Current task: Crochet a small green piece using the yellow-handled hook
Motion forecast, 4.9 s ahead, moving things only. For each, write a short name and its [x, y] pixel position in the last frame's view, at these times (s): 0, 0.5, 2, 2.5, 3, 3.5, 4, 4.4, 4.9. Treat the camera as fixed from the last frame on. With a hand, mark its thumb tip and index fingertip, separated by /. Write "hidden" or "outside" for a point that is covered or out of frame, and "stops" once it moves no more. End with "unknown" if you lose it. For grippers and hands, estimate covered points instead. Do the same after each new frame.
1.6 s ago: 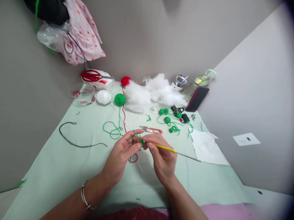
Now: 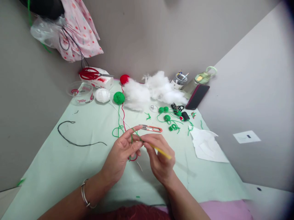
yellow-handled crochet hook: [162, 153] [164, 145] [164, 143] [147, 164] [158, 160] [164, 144] [147, 164] [164, 145] [170, 138]
right hand: [145, 144]/[138, 139] [148, 139]/[143, 138] [150, 138]/[144, 139] [144, 148]/[135, 144] [145, 145]/[139, 139] [149, 139]/[143, 139] [144, 148]/[134, 144] [148, 141]/[142, 139] [156, 136]/[149, 137]

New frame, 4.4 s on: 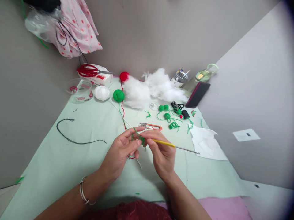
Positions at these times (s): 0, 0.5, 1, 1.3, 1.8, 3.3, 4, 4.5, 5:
yellow-handled crochet hook: [164, 143] [170, 135] [169, 135] [172, 142] [167, 156] [166, 141] [164, 137] [164, 137] [165, 144]
small green crochet piece: [142, 141] [139, 138] [140, 139] [140, 138] [138, 136] [141, 139] [143, 139] [144, 139] [141, 139]
left hand: [145, 138]/[145, 129] [141, 135]/[142, 128] [141, 135]/[139, 126] [140, 136]/[138, 126] [139, 137]/[136, 136] [144, 138]/[144, 124] [146, 141]/[143, 126] stops
right hand: [148, 139]/[142, 136] [156, 134]/[149, 135] [157, 134]/[150, 135] [156, 137]/[147, 139] [147, 145]/[139, 145] [150, 139]/[144, 138] [149, 136]/[143, 135] [149, 135]/[144, 134] [150, 138]/[143, 134]

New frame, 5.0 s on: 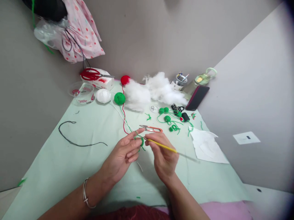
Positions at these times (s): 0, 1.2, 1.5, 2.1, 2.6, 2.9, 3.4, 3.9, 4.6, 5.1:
yellow-handled crochet hook: [165, 147] [173, 135] [177, 142] [159, 167] [154, 165] [171, 139] [168, 140] [173, 139] [170, 143] [174, 139]
small green crochet piece: [142, 142] [144, 142] [143, 142] [140, 143] [136, 141] [140, 139] [143, 141] [141, 141] [143, 142] [139, 138]
right hand: [151, 141]/[144, 137] [162, 135]/[154, 138] [160, 141]/[152, 141] [148, 148]/[140, 143] [144, 147]/[138, 141] [156, 137]/[149, 138] [154, 138]/[148, 139] [158, 139]/[150, 140] [156, 139]/[148, 139] [158, 137]/[152, 137]

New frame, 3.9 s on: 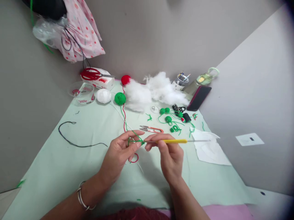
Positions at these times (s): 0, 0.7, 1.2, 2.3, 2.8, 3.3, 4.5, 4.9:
yellow-handled crochet hook: [175, 141] [171, 145] [176, 141] [166, 165] [155, 168] [170, 143] [162, 168] [169, 150]
right hand: [159, 141]/[151, 141] [157, 141]/[148, 141] [160, 139]/[153, 139] [152, 149]/[142, 145] [146, 150]/[139, 143] [153, 141]/[146, 140] [151, 150]/[142, 145] [149, 145]/[143, 141]

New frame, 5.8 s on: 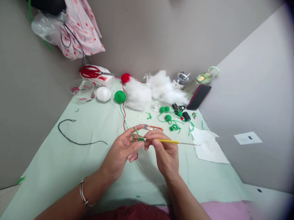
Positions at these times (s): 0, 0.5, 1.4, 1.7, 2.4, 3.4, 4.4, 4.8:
yellow-handled crochet hook: [168, 141] [168, 138] [175, 150] [152, 169] [178, 144] [160, 168] [171, 142] [171, 135]
right hand: [153, 139]/[147, 139] [154, 137]/[148, 139] [158, 144]/[148, 146] [146, 149]/[136, 146] [158, 139]/[151, 138] [147, 149]/[138, 144] [156, 138]/[150, 137] [161, 135]/[153, 137]

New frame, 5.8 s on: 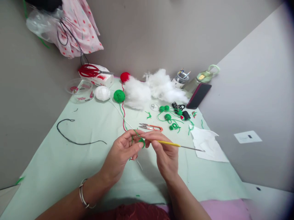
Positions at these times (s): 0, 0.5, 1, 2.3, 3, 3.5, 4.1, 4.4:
yellow-handled crochet hook: [168, 144] [170, 133] [178, 138] [167, 154] [171, 136] [176, 150] [178, 142] [166, 153]
left hand: [145, 141]/[145, 136] [142, 139]/[143, 133] [142, 141]/[143, 132] [146, 140]/[145, 129] [145, 141]/[143, 128] [142, 140]/[141, 130] [142, 137]/[143, 129] [146, 140]/[144, 128]
right hand: [153, 139]/[146, 139] [161, 133]/[154, 137] [163, 138]/[155, 139] [147, 145]/[141, 140] [160, 135]/[150, 137] [157, 144]/[148, 145] [161, 140]/[151, 139] [147, 144]/[141, 140]

